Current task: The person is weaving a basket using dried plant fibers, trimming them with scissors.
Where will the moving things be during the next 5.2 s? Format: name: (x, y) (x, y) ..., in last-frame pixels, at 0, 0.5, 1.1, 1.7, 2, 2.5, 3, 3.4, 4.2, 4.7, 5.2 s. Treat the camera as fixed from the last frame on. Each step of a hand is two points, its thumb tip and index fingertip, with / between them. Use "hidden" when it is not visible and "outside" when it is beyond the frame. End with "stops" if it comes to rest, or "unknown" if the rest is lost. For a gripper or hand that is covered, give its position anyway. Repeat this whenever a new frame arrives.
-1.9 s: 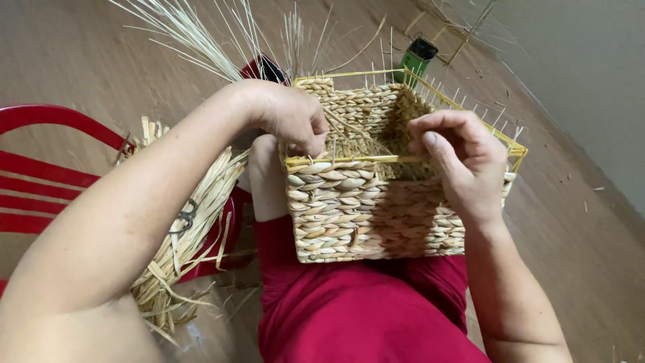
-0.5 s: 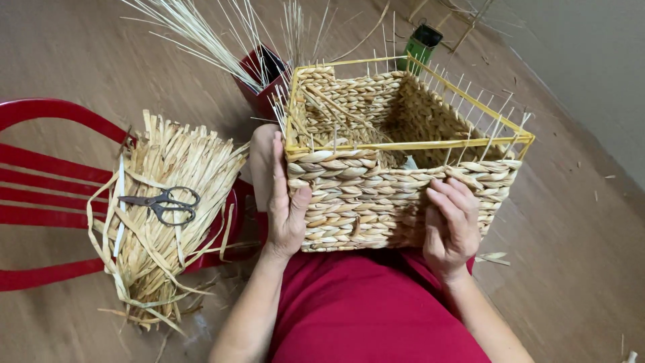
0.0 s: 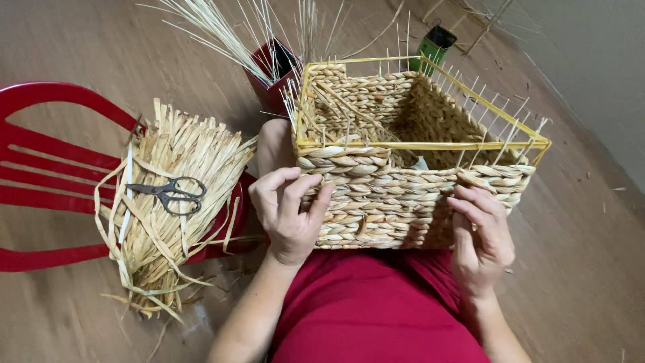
large woven basket with yellow frame: (403, 159) (406, 156) (395, 170) (395, 170) (395, 170) (395, 170) (404, 167) (409, 166) (409, 157) (410, 166) (406, 168)
dark metal scissors: (168, 194) (168, 194) (168, 194) (161, 201) (124, 225) (220, 269) (404, 207) (389, 205) (445, 197) (456, 182) (410, 157)
left hand: (334, 184)/(311, 177) (307, 180)/(298, 179) (159, 210)/(157, 213) (170, 193)/(149, 211) (148, 213)/(140, 216) (255, 255)/(242, 243) (315, 204)/(299, 190) (307, 190)/(301, 187) (366, 226)/(352, 219) (303, 168)/(298, 150) (353, 140)/(349, 132)
right hand: (457, 213)/(455, 202) (521, 216)/(524, 204) (534, 220)/(537, 202) (471, 225)/(467, 217) (377, 247)/(369, 237) (298, 287)/(275, 256) (421, 238)/(416, 192) (410, 223)/(395, 187) (465, 227)/(460, 176) (485, 223)/(477, 166) (435, 194)/(412, 135)

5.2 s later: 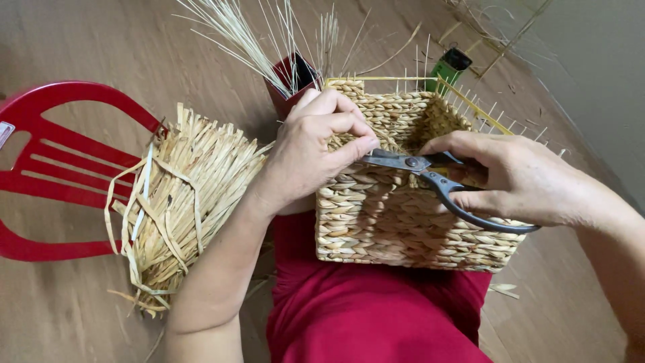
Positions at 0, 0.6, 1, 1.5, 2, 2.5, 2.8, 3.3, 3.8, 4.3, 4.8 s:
dark metal scissors: (423, 165) (418, 158) (367, 232) (354, 208) (368, 213) (432, 252) (421, 243) (417, 245) (428, 248) (456, 241) (459, 239)
left hand: (372, 145)/(368, 138) (309, 114)/(310, 106) (342, 165)/(350, 138) (352, 168)/(336, 164) (348, 170)/(345, 161) (368, 164)/(375, 157) (373, 171)/(365, 168) (369, 173)/(374, 160) (381, 164)/(381, 161) (364, 183)/(358, 163) (370, 186)/(368, 171)
right hand: (447, 202)/(426, 144) (440, 196)/(427, 147) (387, 243)/(378, 212) (381, 236)/(361, 202) (389, 234)/(369, 197) (424, 274)/(431, 232) (410, 273)/(416, 231) (410, 277)/(416, 234) (410, 278)/(423, 239) (432, 266)/(452, 231) (431, 263)/(456, 228)

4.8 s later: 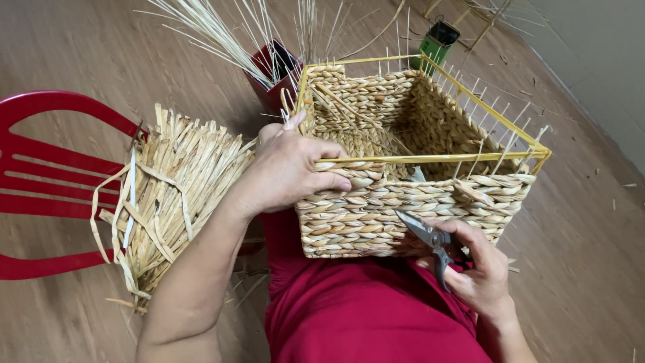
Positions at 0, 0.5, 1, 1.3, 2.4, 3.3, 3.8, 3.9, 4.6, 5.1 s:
large woven basket with yellow frame: (411, 161) (406, 164) (406, 164) (401, 165) (404, 162) (393, 168) (391, 167) (391, 167) (377, 172) (397, 157)
dark metal scissors: (436, 242) (426, 244) (273, 261) (227, 243) (174, 193) (164, 194) stops
dried plant fiber strand: hidden hidden hidden hidden hidden hidden (169, 153) (166, 154) (184, 133) outside
left hand: (350, 187)/(347, 170) (309, 248)/(313, 247) (304, 255)/(313, 239) (248, 232)/(259, 222) (170, 184)/(159, 175) (213, 179)/(206, 175) (187, 157)/(182, 153) (172, 148)/(169, 145) (199, 178)/(245, 170) (438, 210)/(453, 192)
right hand: (420, 260)/(443, 222) (415, 266)/(432, 227) (332, 296)/(316, 249) (360, 285)/(347, 251) (398, 252)/(391, 239) (396, 254)/(389, 241) (395, 253)/(388, 241) (395, 252)/(388, 240) (312, 249)/(295, 204) (608, 262)/(606, 248)

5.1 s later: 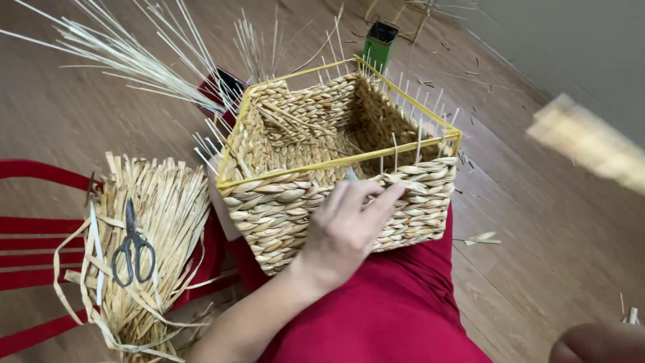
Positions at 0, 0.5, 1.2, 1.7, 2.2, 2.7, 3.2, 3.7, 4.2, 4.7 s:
large woven basket with yellow frame: (338, 166) (350, 162) (354, 160) (354, 161) (351, 165) (345, 165) (346, 164) (352, 160) (351, 159) (347, 157)
dried plant fiber strand: (595, 143) (482, 204) (486, 193) (446, 202) (391, 158) (397, 174) (399, 178) (410, 195) (436, 221) (421, 217)
left hand: (392, 209)/(400, 189) (374, 204)/(383, 194) (380, 203)/(384, 194) (381, 207)/(387, 197) (357, 179)/(374, 149) (360, 176)/(363, 172) (351, 212)/(342, 209) (420, 250)/(423, 227) (388, 196)/(411, 171) (379, 185)/(401, 171)
right hand: (568, 226)/(564, 213) (545, 229)/(565, 221) (529, 230)/(543, 225) (496, 246)/(514, 240) (417, 201)/(414, 185) (422, 185)/(422, 170) (410, 182)/(430, 175) (407, 225)/(422, 187) (418, 206)/(423, 193) (423, 172)/(416, 150)

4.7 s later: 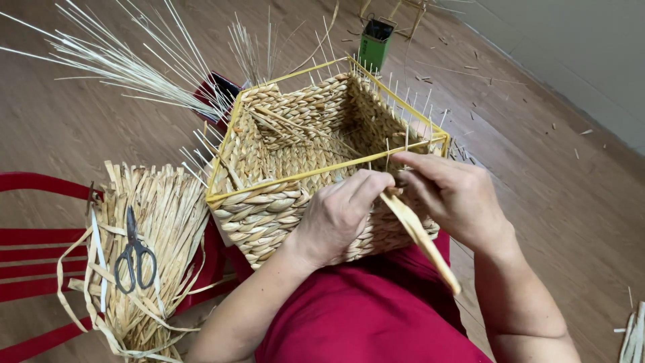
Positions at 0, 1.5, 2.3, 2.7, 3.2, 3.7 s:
dried plant fiber strand: (408, 222) (444, 176) (505, 186) (442, 177) (457, 172) (469, 184)
left hand: (365, 190)/(385, 177) (421, 195)/(422, 169) (414, 173)/(408, 167) (419, 176)/(429, 162) (413, 186)/(417, 159) (414, 182)/(417, 171)
right hand: (409, 175)/(400, 153) (451, 186)/(454, 176) (445, 193)/(434, 185) (464, 165)/(464, 160) (435, 203)/(441, 185) (447, 176)/(452, 146)

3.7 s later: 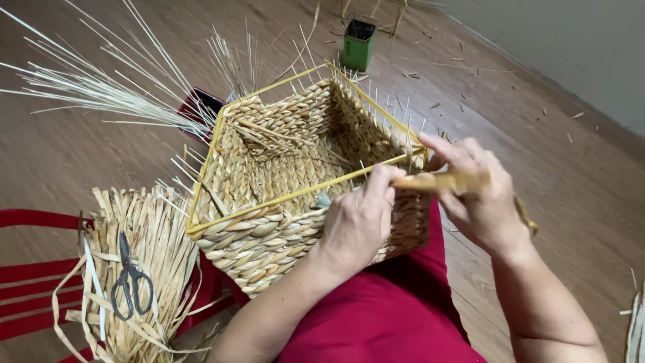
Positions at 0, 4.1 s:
large woven basket with yellow frame: (310, 179) (309, 193)
dried plant fiber strand: (443, 182) (391, 194)
left hand: (389, 183)/(391, 173) (216, 244)/(220, 233)
right hand: (421, 174)/(423, 145) (589, 195)/(601, 180)

